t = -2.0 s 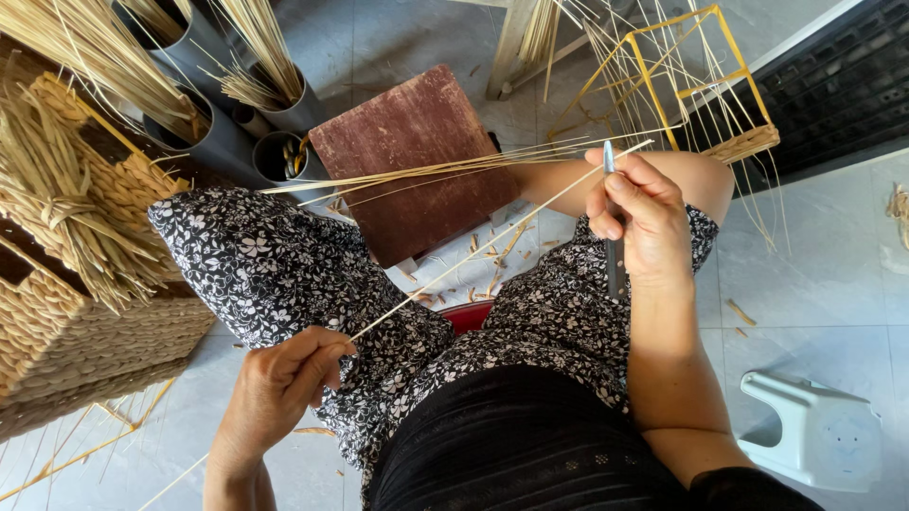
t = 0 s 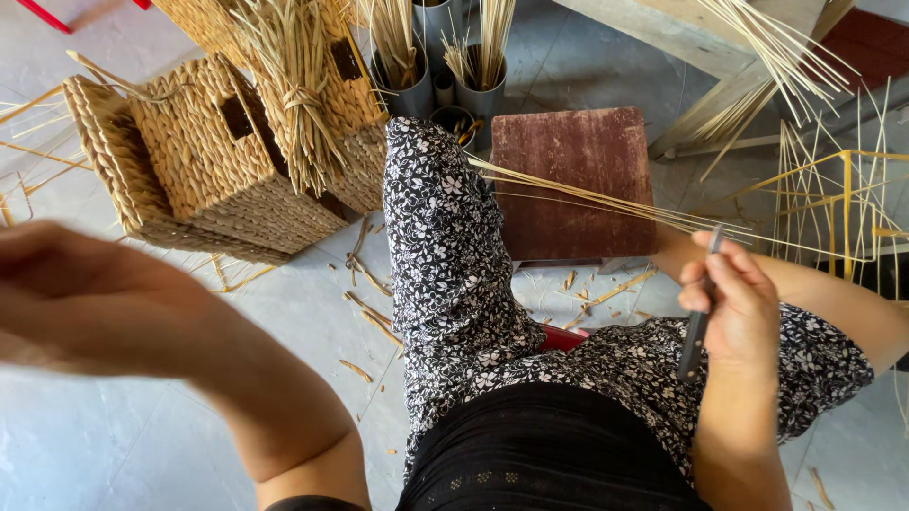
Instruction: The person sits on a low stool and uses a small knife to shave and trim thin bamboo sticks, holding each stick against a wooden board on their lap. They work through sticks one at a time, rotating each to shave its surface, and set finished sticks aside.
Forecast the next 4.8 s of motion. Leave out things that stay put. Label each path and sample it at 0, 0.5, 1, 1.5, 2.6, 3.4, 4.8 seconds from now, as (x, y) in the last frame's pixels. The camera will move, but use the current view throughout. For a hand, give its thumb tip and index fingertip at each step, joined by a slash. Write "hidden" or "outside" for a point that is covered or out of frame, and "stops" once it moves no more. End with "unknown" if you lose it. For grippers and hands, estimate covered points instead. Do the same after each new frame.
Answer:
small black-handled knife: (702, 304) (623, 326) (648, 314) (610, 301) (787, 317) (642, 318) (620, 328)
thin bamboo stick: hidden (588, 250) (615, 260) (676, 248) (539, 269) (631, 266) (631, 267)
left hand: outside (551, 251)/(557, 246) (562, 272)/(567, 250) (570, 287)/(572, 281) (450, 297)/(461, 289) (534, 300)/(542, 306) (558, 297)/(565, 305)
right hand: (718, 259)/(705, 239) (613, 288)/(604, 247) (649, 273)/(634, 248) (610, 287)/(592, 265) (828, 271)/(826, 244) (633, 281)/(613, 264) (611, 293)/(586, 275)

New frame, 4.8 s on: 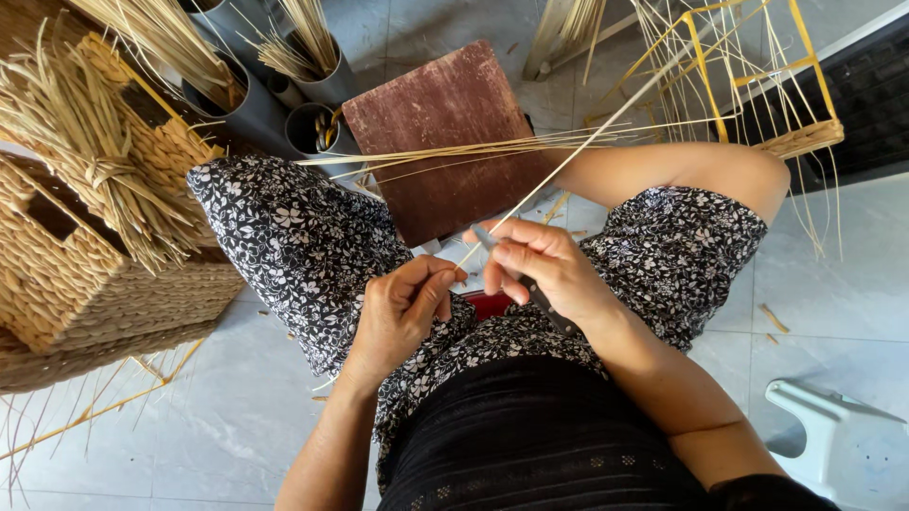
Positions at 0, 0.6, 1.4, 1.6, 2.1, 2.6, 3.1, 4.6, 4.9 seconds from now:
small black-handled knife: (521, 278) (553, 257) (652, 208) (708, 189) (489, 277) (570, 243) (624, 215) (495, 283) (497, 284)
thin bamboo stick: (508, 214) (515, 215) (455, 265) (442, 230) (519, 204) (494, 228) (350, 175) outside hidden
left hand: (449, 273)/(461, 277) (433, 286)/(446, 288) (364, 320)/(377, 318) (339, 314)/(353, 310) (437, 274)/(449, 278) (403, 296)/(416, 300) (290, 303)/(303, 289) outside (464, 7)/(468, 1)
right hand: (499, 248)/(471, 238) (536, 221)/(510, 207) (663, 160)/(645, 137) (735, 135)/(730, 104) (479, 260)/(453, 250) (560, 204)/(536, 187) (623, 174)/(612, 148) (495, 286)/(490, 292) (496, 288)/(489, 291)

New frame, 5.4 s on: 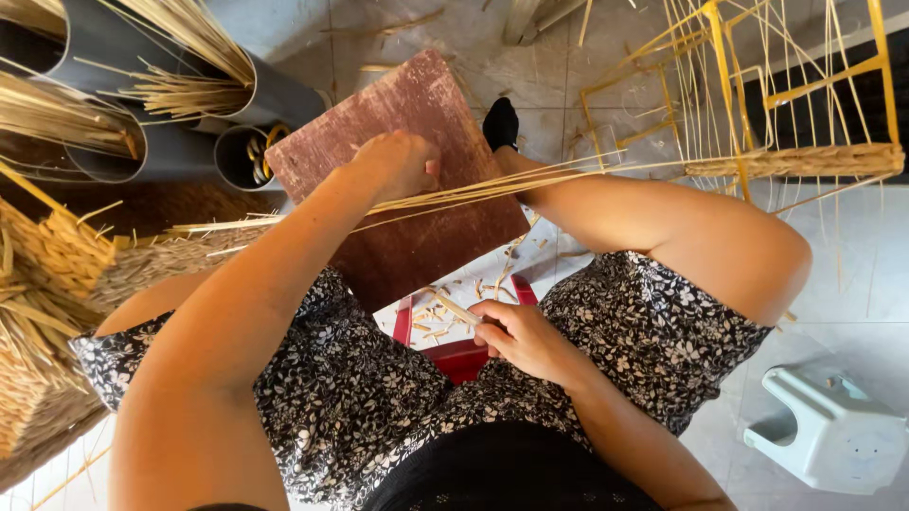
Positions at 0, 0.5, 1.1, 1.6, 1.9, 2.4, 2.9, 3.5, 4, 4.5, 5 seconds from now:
small black-handled knife: (473, 318) (481, 317) (482, 305) (505, 299) (529, 302) (542, 301) (589, 293) (698, 289) (557, 283) (688, 275) (822, 261)
thin bamboo stick: hidden (413, 194) (483, 123) (487, 208) (469, 211) (466, 257) (456, 290) (429, 256) (437, 274) (408, 263) (393, 213)
left hand: (431, 179)/(431, 174) (433, 167)/(431, 167) (446, 136)/(450, 127) (527, 233)/(530, 223) (537, 233)/(541, 222) (496, 276)/(487, 264) (462, 310)/(455, 298) (438, 265)/(430, 257) (451, 287)/(451, 278) (422, 267)/(422, 258) (372, 224)/(376, 208)
right hand: (479, 330)/(469, 322) (477, 324)/(468, 319) (477, 310)/(463, 296) (486, 286)/(477, 284) (511, 268)/(499, 256) (539, 294)/(546, 225) (597, 281)/(591, 233) (712, 268)/(717, 220) (555, 269)/(543, 227) (716, 255)/(728, 206) (848, 198)/(839, 196)

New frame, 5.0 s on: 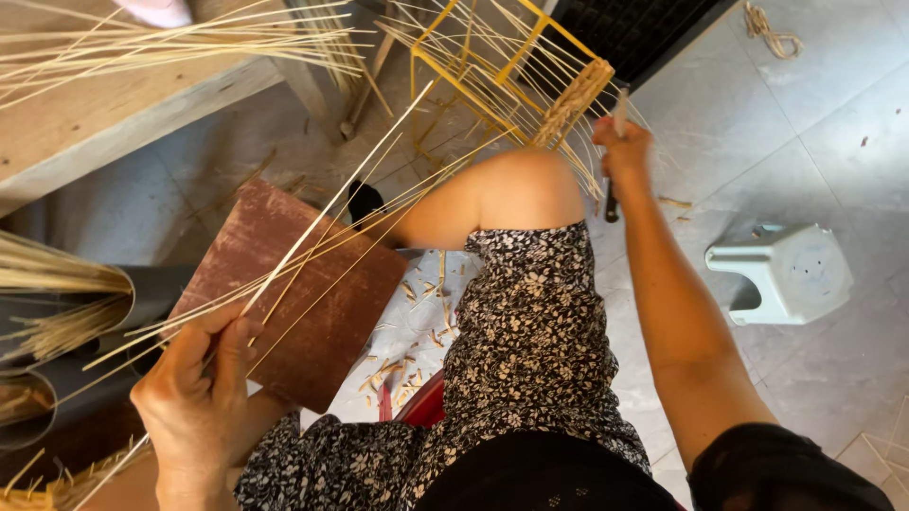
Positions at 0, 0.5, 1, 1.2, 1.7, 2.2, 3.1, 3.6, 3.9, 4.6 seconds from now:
small black-handled knife: (616, 156) (608, 149) (728, 235) (775, 275) (816, 337) (800, 242) (416, 147) (466, 122) (390, 192) (392, 205)
thin bamboo stick: (253, 302) (257, 293) (252, 299) (247, 301) (254, 293) (233, 297) (249, 268) (267, 233) (283, 251) (200, 314)
yellow wire basket frame, partly woven: (511, 82) (535, 85) (651, 172) (694, 201) (769, 243) (710, 243) stops
left hand: (240, 319)/(237, 306) (246, 309)/(240, 305) (240, 311)/(238, 303) (236, 313)/(235, 306) (240, 304)/(239, 300) (251, 285)/(245, 274) (273, 266)/(269, 252) (272, 236)/(273, 229) (285, 255)/(280, 244) (283, 248)/(277, 240)
right hand: (594, 109)/(592, 111) (600, 106)/(597, 99) (721, 191)/(714, 187) (776, 231)/(770, 228) (844, 289)/(830, 305) (822, 206)/(820, 181) (435, 150)/(424, 110) (479, 111)/(474, 71) (415, 188)/(393, 139) (413, 187)/(391, 148)

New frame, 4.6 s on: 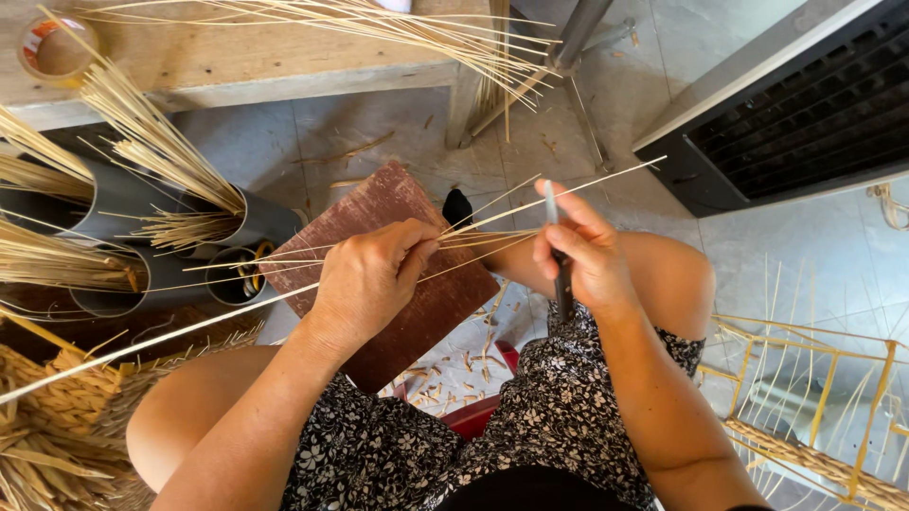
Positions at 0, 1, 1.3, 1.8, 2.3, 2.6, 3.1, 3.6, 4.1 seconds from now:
small black-handled knife: (557, 250) (389, 223) (399, 263) (388, 262) (377, 261) stops
thin bamboo stick: (341, 277) outside (21, 224) (80, 232) (98, 196) (95, 201) (94, 180) (270, 171) (296, 177)
metal scissors: (251, 270) (251, 270) hidden hidden hidden hidden hidden (381, 203) (402, 248)
left hand: (433, 246)/(430, 237) (20, 173)/(55, 173) (66, 168)/(111, 201) (87, 175)/(95, 176) (92, 205)/(83, 191) (92, 215)/(90, 204) (91, 190)/(101, 180) (264, 183)/(278, 183) (289, 187)/(298, 181)
right hand: (555, 231)/(545, 187) (364, 220)/(359, 213) (382, 273)/(374, 266) (218, 239)/(214, 235) (185, 293)/(187, 284) (168, 306)/(173, 292) (227, 262)/(224, 254) (424, 255)/(406, 270) (405, 298)/(385, 235)

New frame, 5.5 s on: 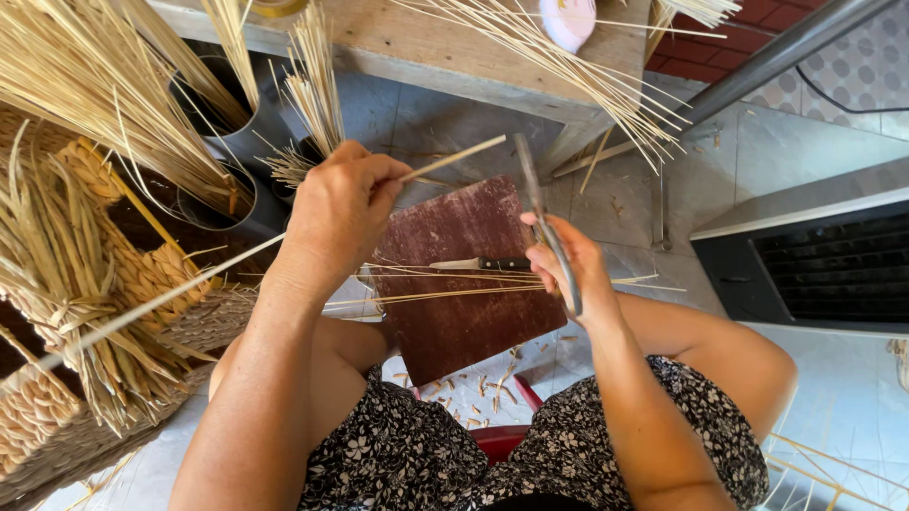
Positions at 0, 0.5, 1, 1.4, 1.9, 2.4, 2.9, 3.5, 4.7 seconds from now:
small black-handled knife: (483, 264) (483, 264) (483, 264) (483, 264) (483, 264) (481, 263) (493, 235) (491, 273) (562, 273)
thin bamboo stick: (277, 238) (288, 250) (305, 225) (382, 223) (441, 141) (442, 145) (438, 156) (427, 129) (421, 184)
metal scissors: (545, 227) (442, 82) (398, 41) (422, 64) (422, 64) (422, 64) (422, 64) (422, 64) hidden
left hand: (400, 182)/(403, 173) (398, 180)/(397, 176) (384, 157)/(373, 157) (453, 170)/(441, 172) (400, 163)/(395, 160) (440, 169)/(442, 164) (448, 170)/(443, 171) (443, 180)/(439, 166) (454, 231)/(454, 233)
right hand: (529, 251)/(528, 218) (437, 98)/(445, 62) (391, 38)/outside (526, 146)/(513, 140) (676, 180)/(672, 158) (485, 260)/(487, 243) (485, 246)/(489, 220) (465, 268)/(479, 256) (515, 279)/(516, 276)

